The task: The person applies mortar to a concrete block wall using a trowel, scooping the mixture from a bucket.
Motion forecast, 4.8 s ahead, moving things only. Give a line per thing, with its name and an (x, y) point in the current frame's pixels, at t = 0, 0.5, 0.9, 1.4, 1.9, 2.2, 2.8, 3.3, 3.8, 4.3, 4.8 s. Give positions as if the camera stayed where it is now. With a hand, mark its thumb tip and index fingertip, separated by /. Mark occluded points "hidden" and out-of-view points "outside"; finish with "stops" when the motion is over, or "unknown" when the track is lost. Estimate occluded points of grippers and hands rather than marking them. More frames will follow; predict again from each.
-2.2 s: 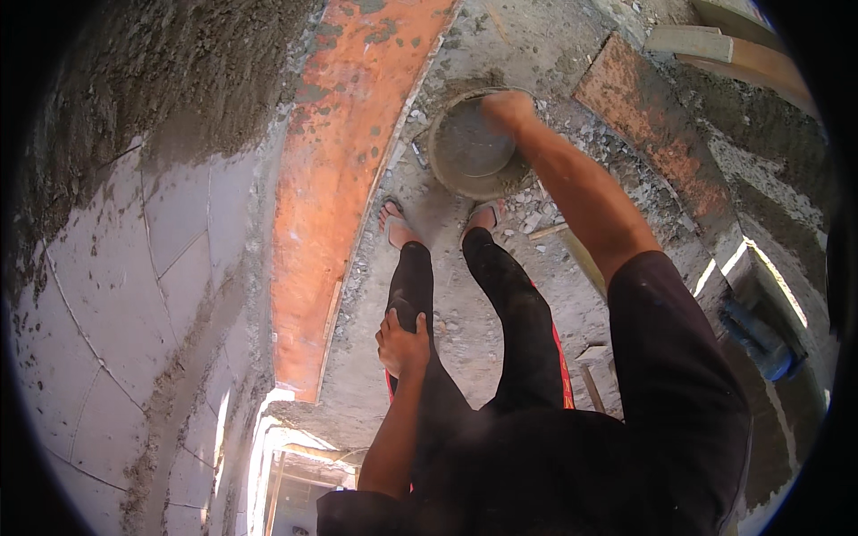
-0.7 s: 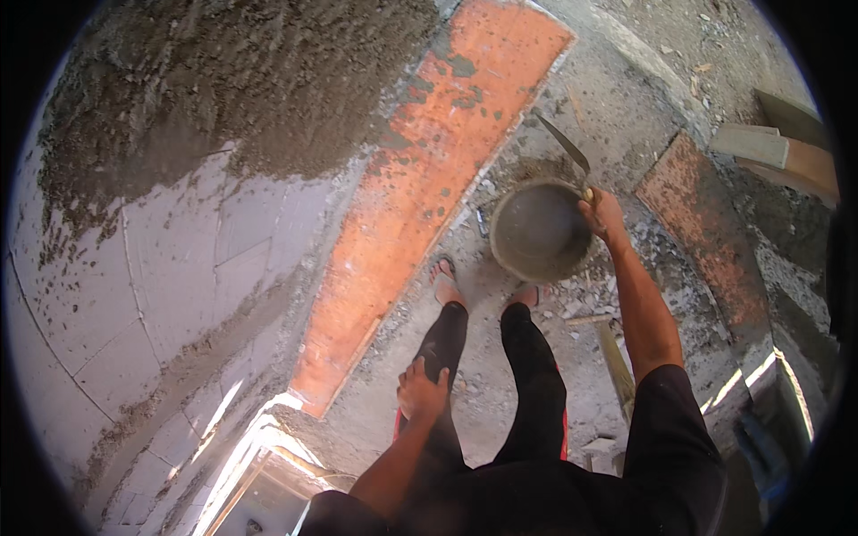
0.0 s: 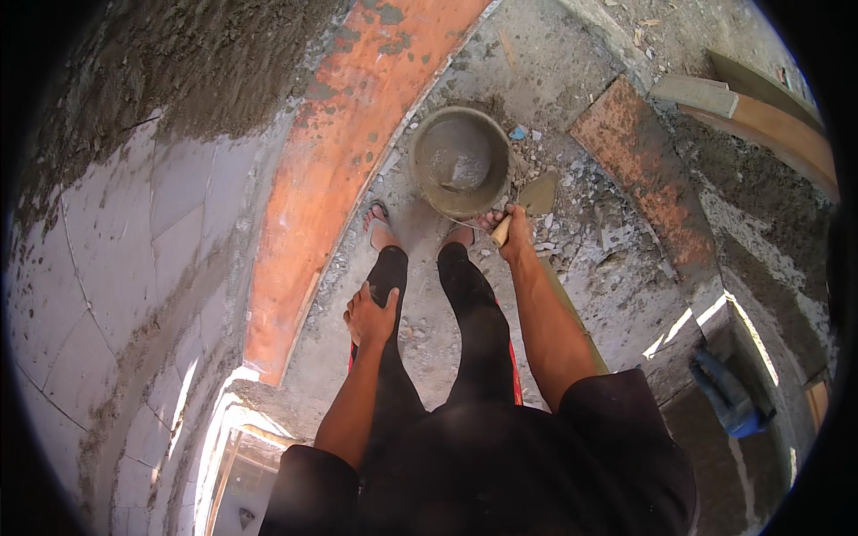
gray mortar bucket: (460, 162) (453, 157) (469, 144) (394, 422) (278, 495) (270, 494) (286, 506) (287, 518) (287, 511) (262, 492) (222, 477)
steel trowel with wooden handle: (534, 198) (566, 265) (548, 307) (390, 289) (290, 453) (262, 443) (264, 457) (306, 458) (306, 486) (280, 469) (240, 452)
left hand: (395, 291)/(366, 281) (437, 193)/(437, 205) (439, 171)/(429, 177) (336, 383)/(329, 383) (284, 464)/(287, 461) (284, 470)/(287, 468) (303, 481)/(307, 481) (307, 492)/(311, 495) (308, 491)/(312, 487) (285, 476)/(289, 474) (248, 468)/(250, 464)
right hand: (506, 205)/(502, 208) (540, 311)/(539, 305) (528, 359)/(531, 355) (445, 320)/(443, 309) (328, 454)/(325, 443) (296, 449)/(294, 437) (311, 468)/(311, 458) (341, 472)/(343, 461) (339, 499)/(337, 488) (302, 474)/(297, 464) (261, 461)/(253, 451)

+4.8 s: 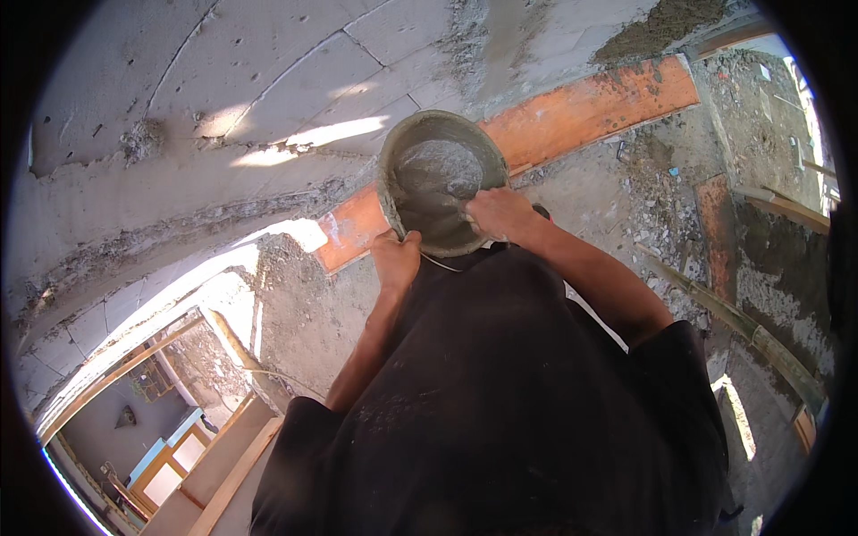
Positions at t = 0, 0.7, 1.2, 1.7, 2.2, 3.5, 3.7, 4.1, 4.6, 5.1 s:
gray mortar bucket: (441, 184) (415, 204) (373, 225) (353, 234) (375, 224) (364, 219) (365, 219) (379, 218) (431, 200) (417, 208)
steel trowel with wooden handle: (436, 205) (416, 220) (429, 202) (615, 280) (511, 125) (542, 190) (626, 230) (544, 82) (451, 181) (424, 220)
left hand: (412, 238)/(411, 240) (379, 256)/(380, 253) (337, 267)/(339, 267) (317, 272)/(316, 269) (341, 263)/(342, 264) (339, 266)/(340, 265) (341, 275)/(338, 269) (349, 265)/(343, 260) (390, 245)/(390, 244) (385, 261)/(387, 259)
right hand: (481, 225)/(471, 211) (466, 245)/(477, 244) (420, 263)/(426, 273) (585, 249)/(579, 250) (498, 167)/(501, 164) (501, 231)/(501, 239) (582, 212)/(577, 215) (495, 96)/(499, 102) (472, 216)/(474, 213) (472, 258)/(478, 256)

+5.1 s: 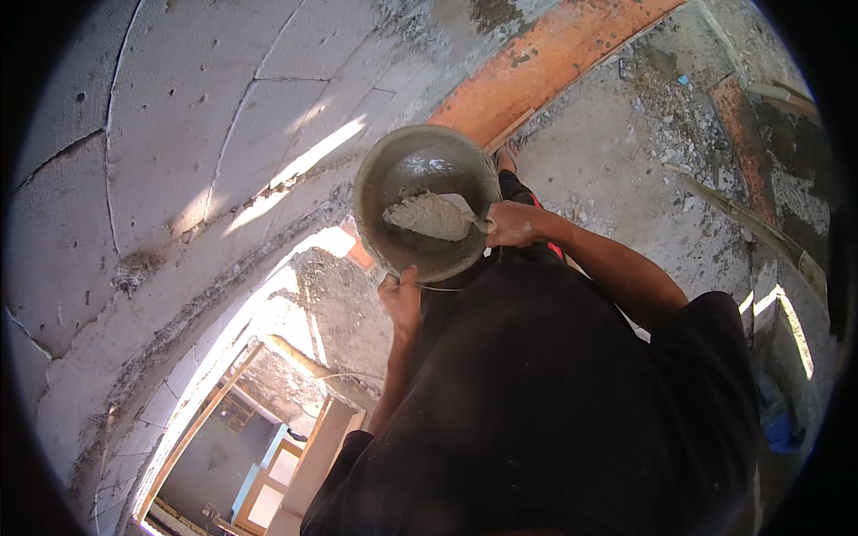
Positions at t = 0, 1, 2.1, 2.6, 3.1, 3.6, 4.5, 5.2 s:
gray mortar bucket: (426, 204) (396, 200) (417, 186) (393, 185) (377, 203) (426, 172) (377, 235) (365, 224)
steel trowel with wooden handle: (436, 216) (545, 14) (426, 198) (611, 109) outside (447, 130) (416, 211) (606, 88)
left hand: (410, 268)/(411, 264) (379, 262)/(374, 259) (400, 249)/(402, 245) (384, 249)/(380, 243) (369, 263)/(364, 259) (400, 234)/(397, 223) (376, 288)/(380, 284) (386, 281)/(374, 281)
right hand: (496, 243)/(503, 237) (504, 40)/(502, 48) (493, 222)/(502, 215) (584, 155)/(584, 162) (502, 27)/(509, 33) (489, 169)/(486, 162) (455, 260)/(455, 261) (571, 91)/(567, 96)

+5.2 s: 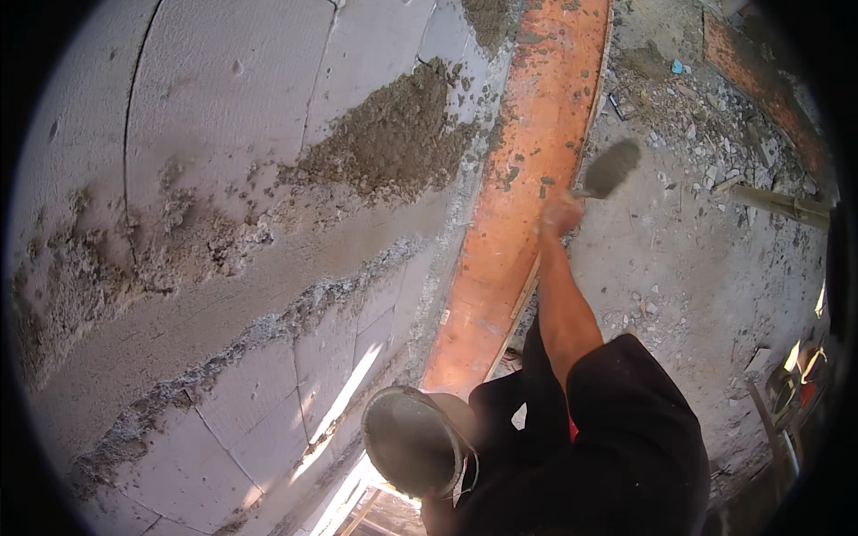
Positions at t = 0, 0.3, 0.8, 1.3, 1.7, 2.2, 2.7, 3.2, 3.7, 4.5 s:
gray mortar bucket: (416, 442) (439, 426) (483, 424) (484, 430) (458, 386) (442, 406) (465, 362) (502, 349) (486, 389) (416, 404)
steel trowel with wooden handle: (609, 170) (467, 244) (486, 416) (492, 440) (529, 361) (719, 209) (469, 249) (496, 302) (500, 408) (773, 216)
left hand: (446, 490)/(437, 489) (450, 484)/(442, 477) (449, 468)/(452, 461) (439, 472)/(443, 471) (436, 445)/(436, 436) (433, 468)/(425, 462) (446, 429)/(445, 420) (441, 421)/(444, 424) (427, 449)/(433, 446) (427, 469)/(411, 459)
right hand: (573, 204)/(571, 211) (467, 318)/(476, 306) (546, 414)/(548, 410) (560, 458)/(557, 440) (578, 424)/(587, 417) (672, 210)/(666, 219) (501, 310)/(516, 302) (583, 326)/(591, 328) (582, 434)/(587, 417) (732, 224)/(725, 232)

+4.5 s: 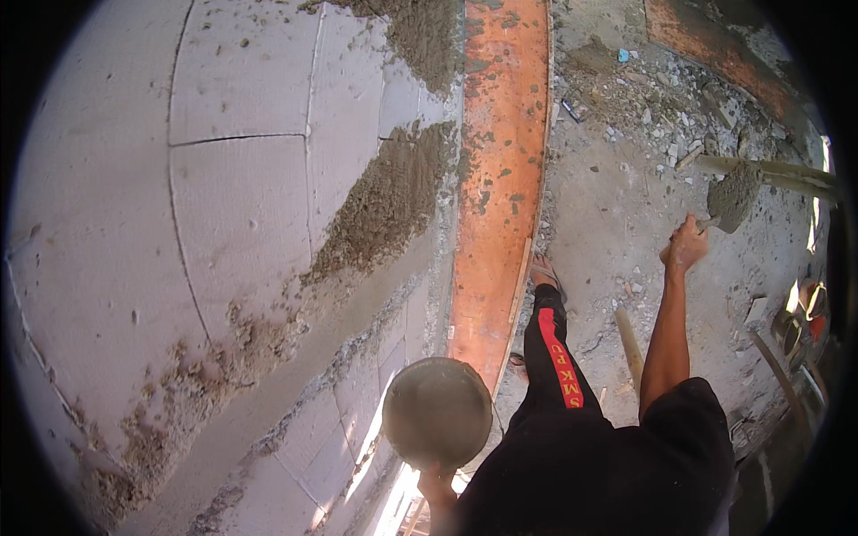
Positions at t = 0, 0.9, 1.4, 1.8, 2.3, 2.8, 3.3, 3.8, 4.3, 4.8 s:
gray mortar bucket: (437, 414) (472, 364) (476, 385) (457, 389) (435, 385) (449, 392) (466, 364) (451, 395) (447, 373) (432, 399)
steel trowel with wooden handle: (731, 200) (474, 339) (492, 375) (481, 398) (715, 206) (386, 118) (470, 336) (468, 375) (463, 388) (765, 179)
left hand: (456, 466)/(441, 460) (454, 421)/(458, 419) (438, 429)/(442, 431) (433, 437)/(437, 436) (430, 436)/(426, 432) (456, 444)/(449, 438) (447, 418)/(449, 420) (419, 437)/(422, 443) (427, 427)/(428, 426) (429, 449)/(424, 442)
right hand: (690, 214)/(685, 223) (526, 355)/(532, 350) (540, 381)/(545, 370) (540, 410)/(547, 399) (685, 259)/(684, 272) (388, 175)/(394, 180) (535, 354)/(537, 343) (525, 386)/(527, 374) (522, 415)/(523, 399) (715, 198)/(713, 208)

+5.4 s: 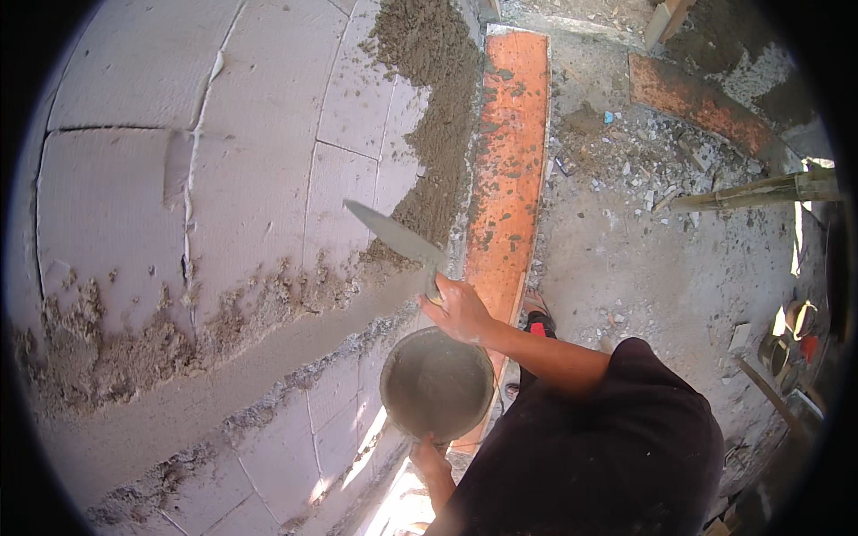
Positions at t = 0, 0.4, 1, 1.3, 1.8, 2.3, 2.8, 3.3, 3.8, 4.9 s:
gray mortar bucket: (437, 385) (452, 340) (448, 351) (444, 343) (424, 391) (428, 395) (460, 347) (465, 347) (460, 367) (420, 421)
steel trowel with wooden handle: (401, 239) (441, 360) (456, 381) (465, 347) (711, 218) (349, 238) (447, 346) (453, 354) (459, 324) (613, 265)
left hand: (430, 432)/(426, 430) (426, 392)/(429, 393) (414, 400)/(415, 412) (424, 393)/(422, 388) (419, 433)/(415, 432) (426, 438)/(423, 436) (429, 397)/(431, 405) (431, 390)/(431, 402) (429, 405)/(429, 421) (416, 456)/(415, 454)
right hand: (422, 300)/(429, 283) (492, 353)/(494, 346) (519, 392)/(521, 387) (517, 377)/(521, 376) (660, 219)/(658, 229) (379, 297)/(391, 289) (495, 340)/(496, 333) (493, 355)/(493, 350) (508, 339)/(510, 330) (581, 322)/(582, 321)

